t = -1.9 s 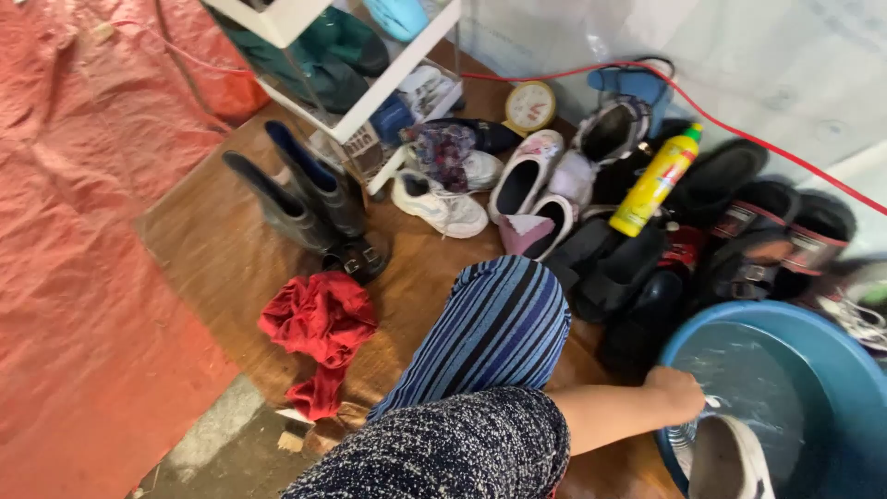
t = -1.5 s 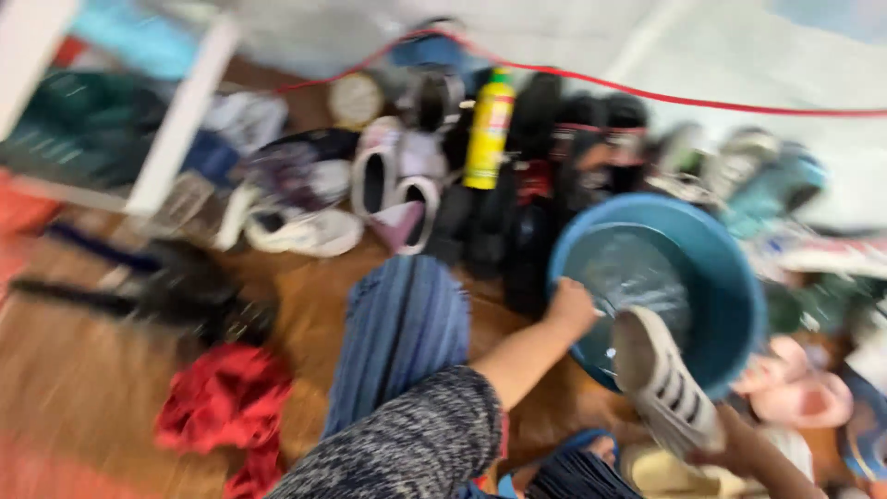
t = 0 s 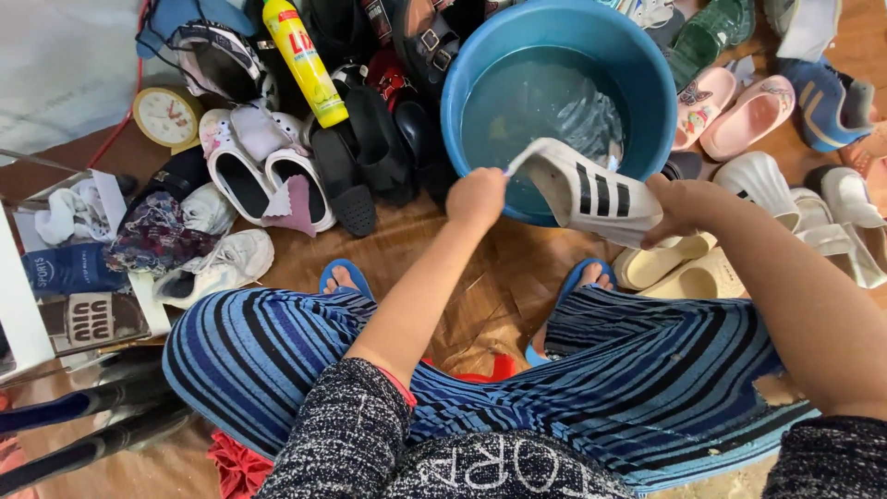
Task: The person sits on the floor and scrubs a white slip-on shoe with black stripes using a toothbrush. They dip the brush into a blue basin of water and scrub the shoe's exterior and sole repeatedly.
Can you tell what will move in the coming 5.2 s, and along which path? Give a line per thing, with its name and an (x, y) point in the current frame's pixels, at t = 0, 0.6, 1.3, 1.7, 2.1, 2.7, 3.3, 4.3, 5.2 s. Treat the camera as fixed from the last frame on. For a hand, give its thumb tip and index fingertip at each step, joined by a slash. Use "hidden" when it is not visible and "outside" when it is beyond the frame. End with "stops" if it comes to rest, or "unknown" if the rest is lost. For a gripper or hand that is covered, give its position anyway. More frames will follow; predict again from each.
white slip-on shoe with black stripes: (589, 194) (593, 191) (583, 201) (588, 193) (610, 191) (598, 196) (607, 197) (589, 218) (592, 224)
white and purple toothbrush: (514, 165) (508, 160) (539, 189) (495, 170) (529, 187) (553, 176) (537, 157) (529, 178) (545, 189)
left hand: (507, 181)/(495, 187) (499, 181)/(488, 187) (524, 194)/(517, 202) (481, 188)/(477, 201) (513, 206)/(514, 214) (552, 202)/(547, 197) (529, 186)/(533, 188) (514, 192)/(500, 202) (528, 199)/(513, 211)
right hand: (641, 252)/(659, 195) (640, 253)/(661, 199) (635, 256)/(649, 200) (648, 239)/(653, 176) (664, 197)/(663, 185) (636, 194)/(598, 160) (595, 189)/(620, 176) (609, 189)/(611, 195) (598, 208)/(603, 186)

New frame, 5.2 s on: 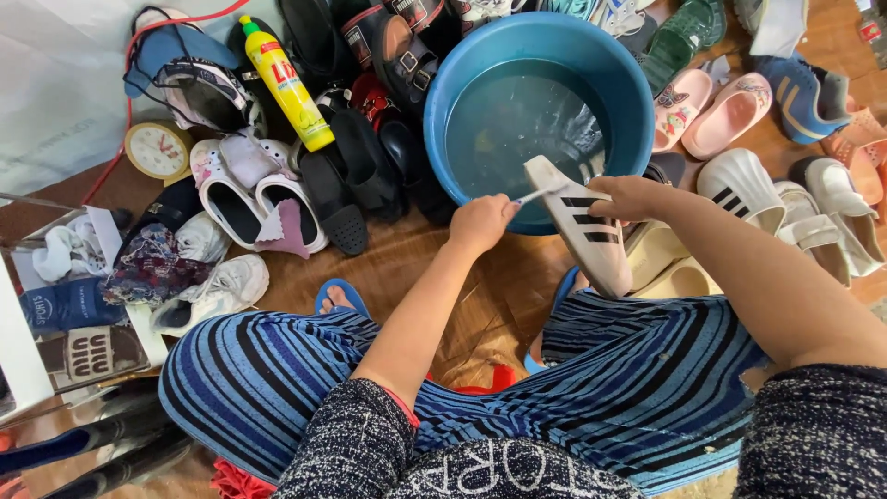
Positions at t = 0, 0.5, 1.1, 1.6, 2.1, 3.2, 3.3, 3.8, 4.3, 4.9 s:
white and purple toothbrush: (532, 195) (534, 192) (505, 181) (508, 182) (505, 183) (526, 195) (543, 205) (532, 197) (533, 200) (485, 166)
left hand: (516, 206)/(502, 218) (515, 199)/(499, 219) (494, 188)/(482, 209) (496, 188)/(484, 209) (498, 190)/(484, 211) (520, 203)/(504, 222) (529, 210)/(513, 225) (520, 209)/(505, 223) (525, 210)/(510, 226) (473, 181)/(463, 182)

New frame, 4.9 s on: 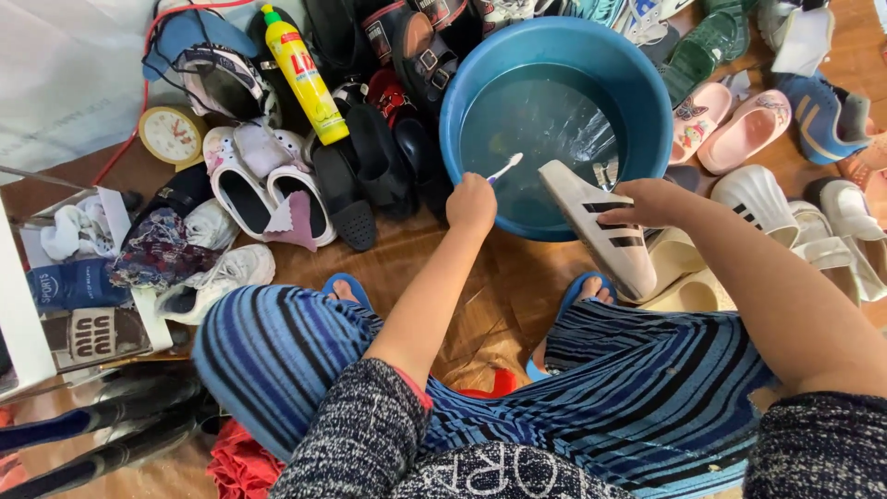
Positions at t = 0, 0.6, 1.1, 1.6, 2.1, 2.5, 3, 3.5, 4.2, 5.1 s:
white and purple toothbrush: (499, 172) (523, 168) (537, 196) (523, 185) (511, 184) (549, 205) (545, 214) (560, 216) (532, 193) (564, 208)
left hand: (486, 186)/(476, 188) (495, 185)/(496, 188) (518, 201)/(504, 220) (508, 192)/(495, 213) (500, 194)/(491, 213) (526, 212)/(518, 226) (523, 219)/(520, 229) (537, 220)/(530, 231) (517, 199)/(505, 216) (544, 215)/(527, 228)

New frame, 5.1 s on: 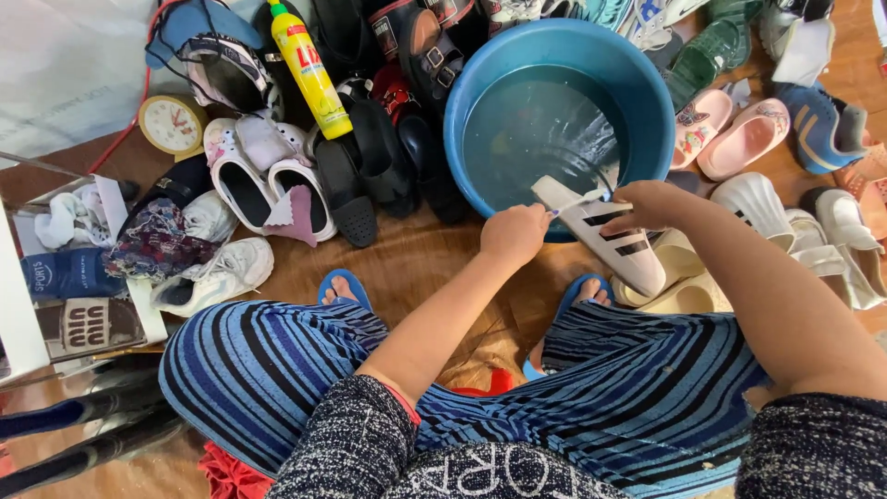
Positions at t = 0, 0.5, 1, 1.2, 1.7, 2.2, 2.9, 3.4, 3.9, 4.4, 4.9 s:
white and purple toothbrush: (567, 207) (526, 187) (523, 189) (536, 189) (538, 193) (515, 196) (522, 186) (509, 180) (518, 171) (528, 161) (563, 201)
left hand: (547, 213)/(530, 225) (512, 198)/(507, 218) (507, 202)/(504, 218) (517, 200)/(513, 216) (523, 205)/(513, 221) (501, 207)/(498, 223) (507, 198)/(503, 215) (492, 190)/(492, 192) (508, 199)/(506, 204) (510, 178)/(505, 189) (541, 210)/(536, 220)
right hand: (601, 235)/(619, 209) (604, 234)/(619, 208) (606, 233)/(624, 207) (607, 230)/(626, 208) (607, 231)/(626, 207) (619, 224)/(636, 207) (618, 216)/(644, 213) (620, 222)/(645, 221) (618, 226)/(642, 225) (624, 226)/(643, 217) (613, 219)/(633, 198)

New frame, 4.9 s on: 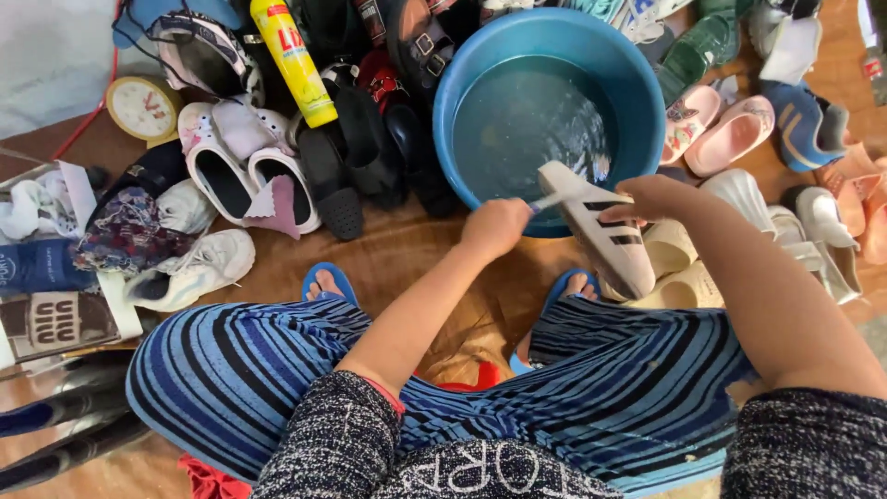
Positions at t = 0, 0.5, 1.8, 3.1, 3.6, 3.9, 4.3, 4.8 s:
white slip-on shoe with black stripes: (600, 229) (601, 225) (601, 227) (595, 230) (598, 228) (600, 224) (599, 222) (576, 227)
white and purple toothbrush: (546, 202) (537, 191) (566, 215) (537, 195) (525, 196) (549, 206) (541, 199) (529, 209)
left hand: (524, 211)/(519, 221) (519, 207)/(511, 216) (543, 223)/(536, 230) (521, 210)/(510, 221) (507, 209)/(500, 220) (533, 223)/(523, 230) (526, 220)/(524, 226) (513, 228)/(512, 234)
right hand: (597, 220)/(616, 198) (598, 213)/(621, 198) (594, 213)/(619, 197) (580, 221)/(605, 185) (581, 212)/(602, 187) (585, 216)/(610, 184) (596, 202)/(619, 202) (577, 220)/(597, 212)

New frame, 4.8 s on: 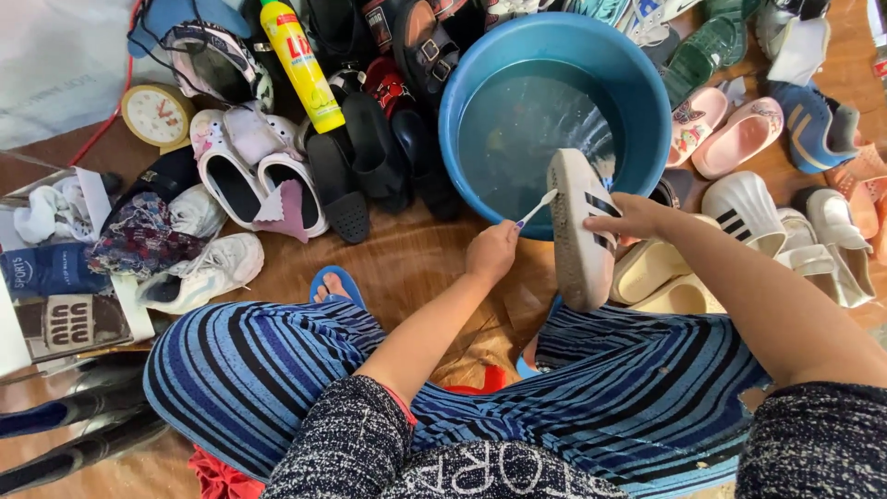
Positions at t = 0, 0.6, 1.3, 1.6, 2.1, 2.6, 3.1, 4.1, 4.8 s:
white slip-on shoe with black stripes: (581, 229) (580, 232) (614, 215) (599, 182) (606, 150) (614, 137) (613, 132) (629, 162) (620, 189)
white and purple toothbrush: (534, 211) (544, 196) (530, 184) (522, 162) (523, 151) (525, 149) (529, 150) (518, 164) (531, 185)
left hand: (517, 229)/(516, 235) (527, 219)/(528, 220) (511, 202)/(516, 207) (506, 184)/(509, 188) (509, 178)/(511, 183) (515, 177)/(517, 182) (520, 183)/(523, 188) (503, 183)/(496, 190) (509, 188)/(506, 196)
right hand: (581, 222)/(602, 214) (584, 246)/(600, 219) (606, 218)/(620, 199) (607, 204)/(625, 193) (610, 179)/(624, 178) (619, 165)/(632, 168) (609, 165)/(634, 165) (633, 179)/(656, 168) (647, 195)/(647, 183)

